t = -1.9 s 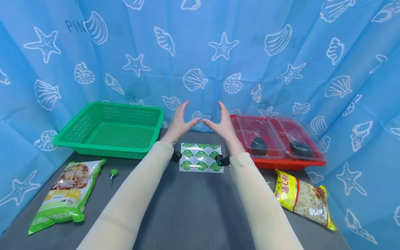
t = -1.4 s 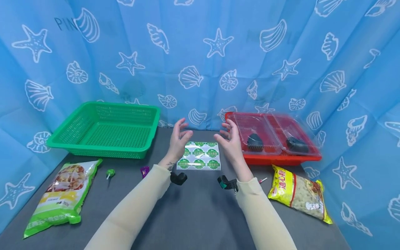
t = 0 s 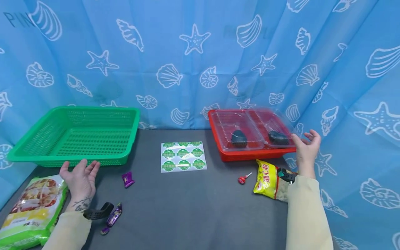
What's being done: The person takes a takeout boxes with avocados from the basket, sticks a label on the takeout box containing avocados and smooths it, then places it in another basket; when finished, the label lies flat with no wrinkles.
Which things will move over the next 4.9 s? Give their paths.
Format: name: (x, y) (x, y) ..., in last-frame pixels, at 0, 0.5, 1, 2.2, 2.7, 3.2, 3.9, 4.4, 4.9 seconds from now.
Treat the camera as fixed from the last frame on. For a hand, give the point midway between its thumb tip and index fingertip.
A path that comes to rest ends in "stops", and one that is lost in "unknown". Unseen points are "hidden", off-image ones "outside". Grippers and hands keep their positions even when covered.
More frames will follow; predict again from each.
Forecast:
clear takeout box with avocado: (274, 128) (274, 128) (274, 128) hidden (275, 128) (278, 119) (250, 121) (197, 159) (179, 199)

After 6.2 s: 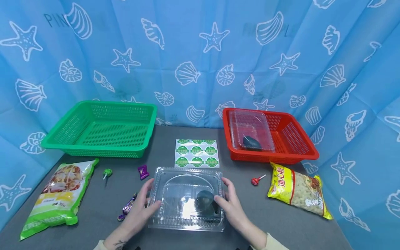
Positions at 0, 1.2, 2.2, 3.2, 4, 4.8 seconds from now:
clear takeout box with avocado: (187, 199) (188, 179) (191, 180) (187, 175) stops
sheet of green round labels: (197, 153) (197, 153) (199, 146) (200, 136) (188, 178) (192, 198)
left hand: (160, 186) (179, 131) (189, 133) (179, 140) (182, 177) (187, 185)
right hand: (223, 184) (222, 166) (223, 168) (210, 160) (197, 178) (205, 178)

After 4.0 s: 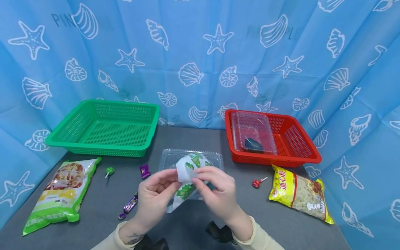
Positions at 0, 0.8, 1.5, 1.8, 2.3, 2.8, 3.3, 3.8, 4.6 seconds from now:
sheet of green round labels: (189, 179) (193, 199) (191, 228) stops
round green label: hidden (198, 174) (211, 173) (183, 173) (188, 166) (192, 158) (191, 164) (191, 168) (191, 169)
left hand: (183, 178) (188, 186) (175, 196) (186, 178) (190, 170) (192, 159) (191, 164) (189, 166) (185, 170)
right hand: (198, 179) (206, 179) (214, 170) (191, 181) (196, 166) (201, 163) (200, 167) (199, 172) (208, 170)

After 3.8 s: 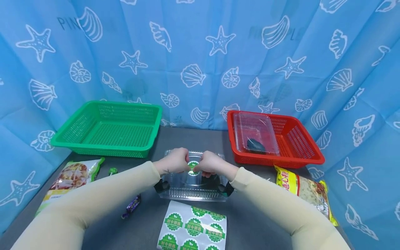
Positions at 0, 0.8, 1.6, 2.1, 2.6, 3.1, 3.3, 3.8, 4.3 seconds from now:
clear takeout box with avocado: (193, 177) (193, 177) (194, 174) (198, 179) (192, 198) (180, 184) (171, 176) (157, 166) (145, 135)
round green label: (193, 168) (193, 170) (193, 168) (196, 171) (194, 184) (182, 172) (173, 166) (161, 158) (148, 128)
left hand: (191, 166) (187, 170) (167, 173) (163, 166) (168, 174) (159, 173) (150, 170) (135, 164) (122, 134)
right hand: (201, 172) (210, 171) (224, 179) (229, 174) (225, 174) (248, 154) (259, 155) stops

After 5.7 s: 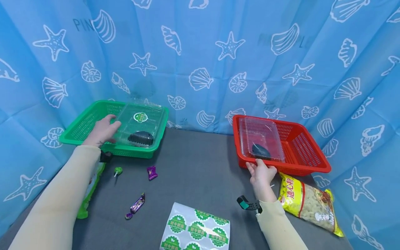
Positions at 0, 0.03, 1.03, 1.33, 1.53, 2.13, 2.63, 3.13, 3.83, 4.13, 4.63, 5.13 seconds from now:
clear takeout box with avocado: (261, 139) (261, 139) (261, 139) (261, 139) (261, 139) (261, 139) (261, 139) (261, 139) (263, 138) (264, 138) (266, 133) (248, 125)
left hand: (121, 118) (121, 118) (132, 116) (163, 150) (177, 177) (153, 152) (114, 149) (115, 149) (115, 149) (112, 148) stops
right hand: (268, 159) (268, 158) (267, 159) (266, 162) (263, 165) (300, 140) (295, 138) (289, 140) (287, 141) (287, 140) (288, 135) (273, 124)

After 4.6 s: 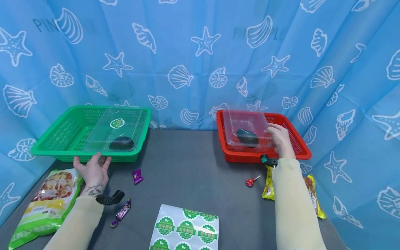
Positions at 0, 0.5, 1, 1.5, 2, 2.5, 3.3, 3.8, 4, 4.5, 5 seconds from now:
clear takeout box with avocado: (248, 126) (229, 120) (178, 161) (173, 178) (173, 178) (175, 177) (180, 167) stops
sheet of green round labels: (185, 228) (185, 228) (185, 228) (185, 228) (185, 228) (185, 228) (185, 228) (185, 229) (186, 222) (177, 211) (175, 222)
left hand: (91, 154) (90, 154) (90, 154) (91, 154) (114, 157) (144, 166) (154, 169) (161, 212) (161, 211) (170, 208) (173, 217)
right hand: (269, 127) (253, 118) (208, 146) (202, 160) (214, 160) (208, 179) (213, 161) (220, 218) (218, 212) (204, 191) (191, 203)

